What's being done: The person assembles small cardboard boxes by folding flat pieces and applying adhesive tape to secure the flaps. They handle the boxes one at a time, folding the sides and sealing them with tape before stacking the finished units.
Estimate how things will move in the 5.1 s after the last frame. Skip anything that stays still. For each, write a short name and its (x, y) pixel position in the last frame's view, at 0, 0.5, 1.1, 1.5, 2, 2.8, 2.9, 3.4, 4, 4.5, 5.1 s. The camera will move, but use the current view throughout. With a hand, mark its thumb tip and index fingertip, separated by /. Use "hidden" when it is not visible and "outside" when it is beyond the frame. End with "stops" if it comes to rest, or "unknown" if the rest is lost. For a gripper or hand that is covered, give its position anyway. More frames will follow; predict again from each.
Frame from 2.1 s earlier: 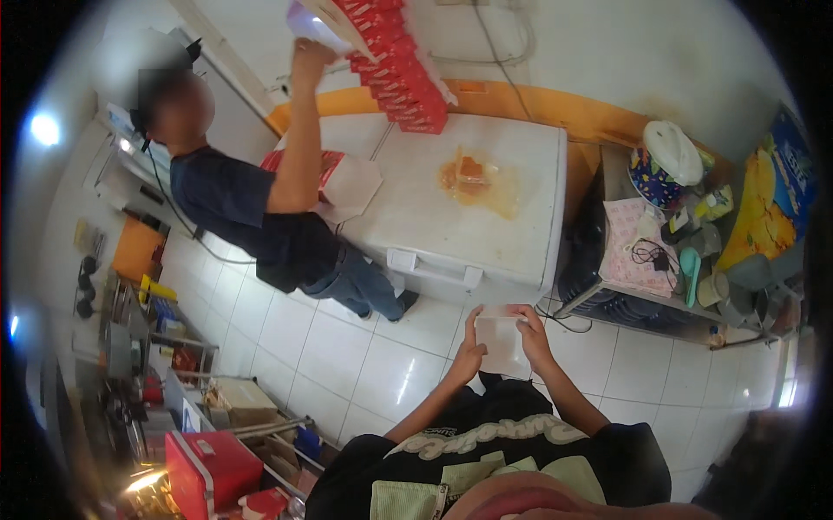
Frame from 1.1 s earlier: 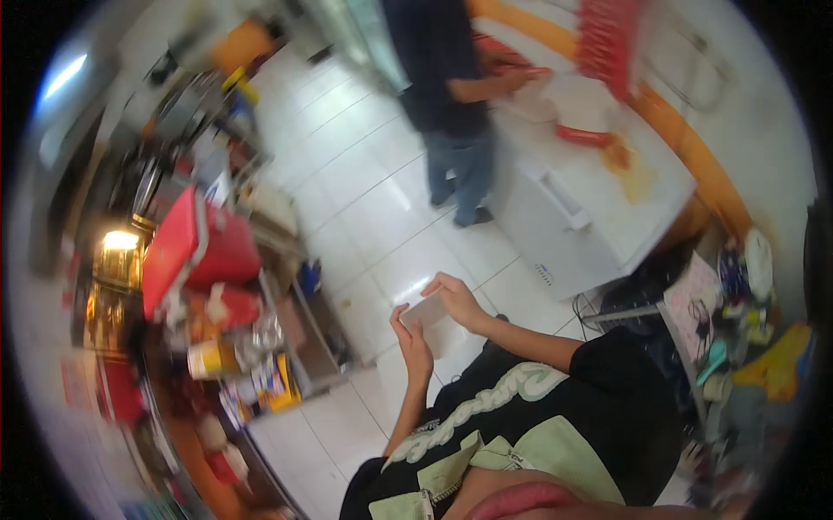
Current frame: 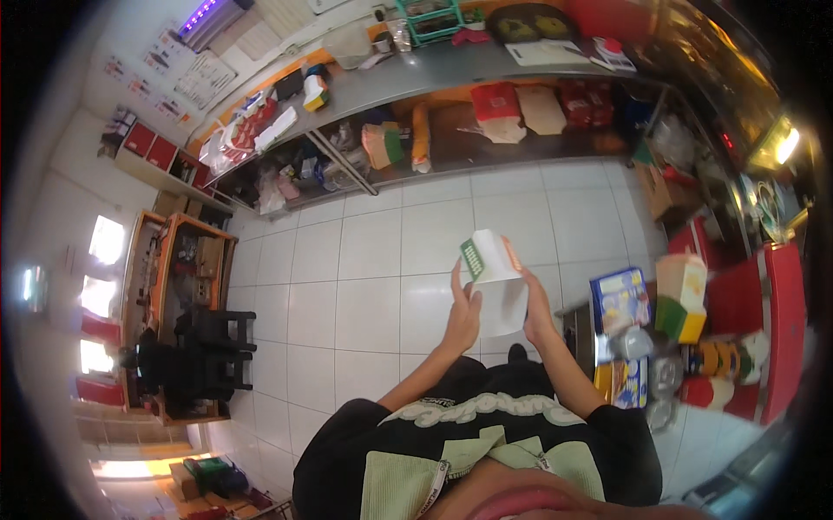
folded white, green and orange carton: (497, 279) (382, 202) (315, 106) (327, 98) (322, 93) (322, 93) (322, 93) (322, 93) hidden hidden hidden
printed foldable cardboard box: hidden hidden hidden hidden hidden (295, 129) (299, 129) (272, 117) (257, 171) (298, 184) (322, 197)
left hand: (481, 294)/(467, 268) (366, 207)/(375, 208) (307, 109)/(309, 112) (321, 101)/(320, 104) (311, 112)/(304, 110) (286, 145)/(275, 146) (288, 144)/(276, 146) (251, 123)/(240, 122) (240, 169)/(238, 175) (272, 195)/(273, 195) (300, 204)/(294, 220)
right hand: (526, 274)/(515, 273) (396, 192)/(395, 200) (327, 99)/(329, 104) (337, 96)/(339, 99) (323, 87)/(324, 79) (310, 115)/(312, 111) (317, 114)/(319, 110) (280, 95)/(277, 96) (238, 169)/(237, 167) (269, 193)/(267, 192) (293, 214)/(291, 224)

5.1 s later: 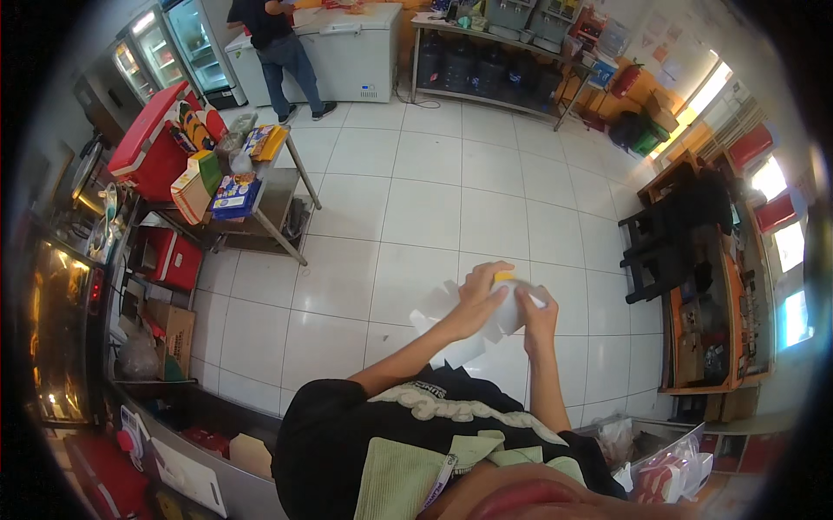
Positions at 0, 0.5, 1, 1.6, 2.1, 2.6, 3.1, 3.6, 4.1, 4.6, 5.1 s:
printed foldable cardboard box: (476, 316) (480, 280) (478, 350) (464, 320) (476, 366) (468, 384) (487, 360) (456, 401) (485, 380) (464, 360) (472, 381)
left hand: (500, 290)/(503, 263) (482, 287)/(478, 273) (456, 314)/(456, 300) (461, 324)/(459, 316) (497, 378)/(497, 368) (508, 395)/(503, 407) (457, 361)/(459, 355) (437, 383)/(435, 381) (463, 344)/(464, 343) (455, 336)/(450, 324) (492, 357)/(486, 355)
right hand: (520, 294)/(524, 285) (483, 275)/(497, 257) (479, 309)/(481, 304) (499, 327)/(504, 329) (509, 375)/(510, 371) (530, 380)/(534, 361) (444, 410)/(439, 403) (469, 387)/(466, 381) (467, 352)/(475, 349) (495, 358)/(499, 337) (514, 361)/(510, 362)

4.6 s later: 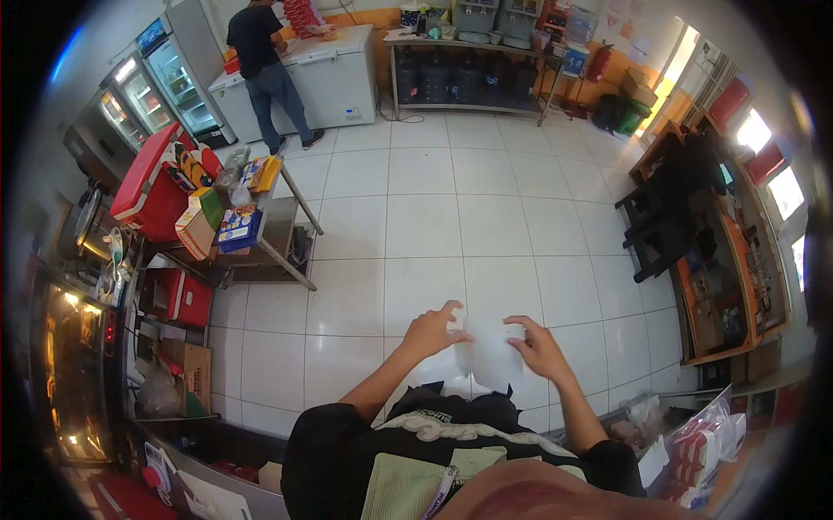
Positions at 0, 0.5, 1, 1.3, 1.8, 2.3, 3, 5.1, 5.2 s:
printed foldable cardboard box: (479, 354) (490, 374) (556, 383) (605, 383) (630, 420) (675, 391) (694, 347) (646, 438) (650, 436)
left hand: (467, 332)/(460, 321) (506, 348)/(500, 346) (584, 349)/(578, 350) (622, 358)/(630, 349) (656, 397)/(660, 393) (694, 375)/(695, 373) (716, 336)/(721, 335) (671, 435)/(677, 438) (663, 432)/(674, 433)
right hand: (509, 347)/(509, 326) (528, 348)/(525, 349) (590, 355)/(592, 352) (632, 372)/(637, 364) (652, 406)/(656, 402) (694, 383)/(694, 385) (709, 353)/(706, 355) (643, 448)/(642, 447) (647, 444)/(650, 439)

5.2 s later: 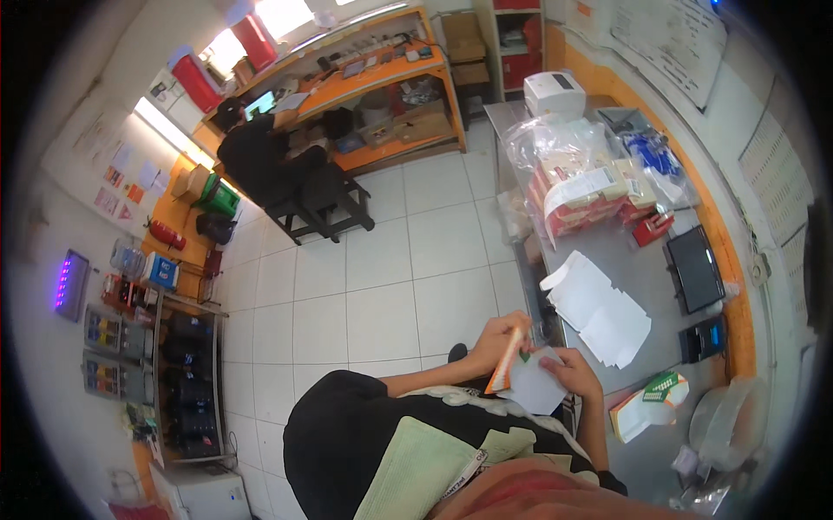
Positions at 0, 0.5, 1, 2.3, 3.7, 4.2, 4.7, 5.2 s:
folded white, green and orange carton: (648, 406) (648, 406) (648, 406) (648, 406) (685, 414) (654, 427) (634, 431) (655, 424)
printed foldable cardboard box: (527, 370) (512, 309) (541, 341) (636, 427) (679, 424) (654, 428) (638, 430) (658, 423)
left hand: (527, 348)/(534, 329) (538, 316)/(537, 308) (573, 357)/(577, 358) (648, 411)/(644, 408) (675, 425)/(678, 414) (675, 402)/(663, 406) (594, 347)/(605, 334) (562, 291)/(553, 273)
right hand: (539, 366)/(536, 353) (553, 325)/(562, 304) (568, 375)/(575, 370) (649, 439)/(648, 428) (683, 437)/(675, 427) (680, 435)/(672, 429) (657, 443)/(654, 442) (625, 346)/(639, 349)

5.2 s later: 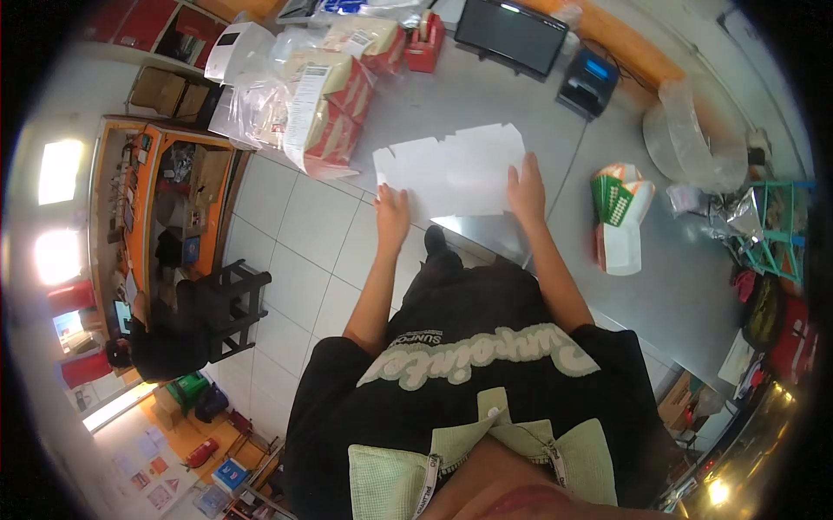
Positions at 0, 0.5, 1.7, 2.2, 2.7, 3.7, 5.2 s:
printed foldable cardboard box: (450, 173) (454, 171) (419, 160) (375, 168) (381, 142) (255, 154) (348, 145)
stack of flat white box blanks: (450, 175) (392, 197) stops
left hand: (404, 194)/(382, 186) (423, 170)/(403, 125) (469, 144)/(473, 126) (395, 118)/(400, 120) (344, 133)/(332, 101) (251, 165)/(245, 155) (363, 140)/(367, 123)
right hand: (511, 169)/(528, 154) (510, 169)/(505, 136) (529, 137)/(522, 138) (432, 113)/(439, 114) (428, 117)/(434, 103) (302, 113)/(309, 119) (395, 135)/(392, 94)

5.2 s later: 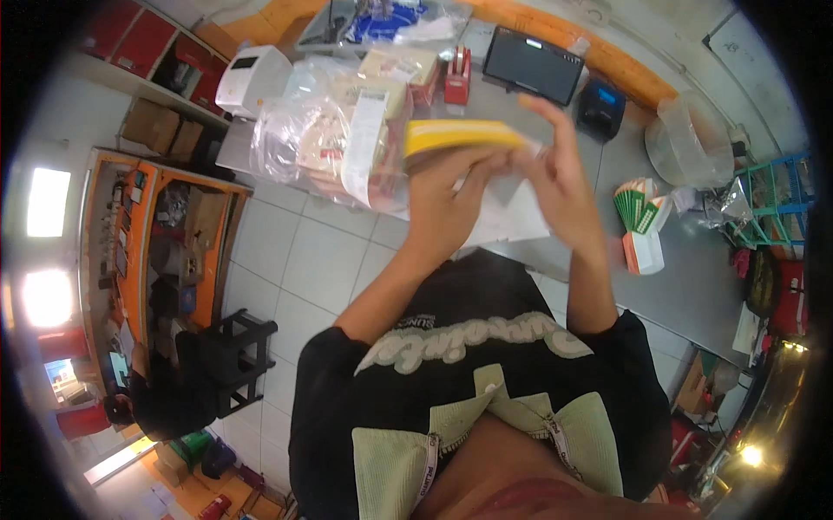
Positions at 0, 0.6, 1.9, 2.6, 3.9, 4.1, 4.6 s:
printed foldable cardboard box: (471, 162) (530, 152) (538, 264) (611, 293) (659, 247) (669, 244) (656, 223)
left hand: (494, 159)/(493, 142) (420, 173)/(424, 157) (516, 254)/(530, 247) (605, 259)/(597, 263) (671, 207)/(668, 207) (680, 204)/(675, 202) (669, 183)/(677, 170)
right hand: (521, 156)/(515, 118) (607, 149)/(605, 133) (555, 253)/(559, 229) (611, 274)/(613, 268) (689, 228)/(691, 219) (688, 218)/(693, 211) (675, 221)/(675, 206)

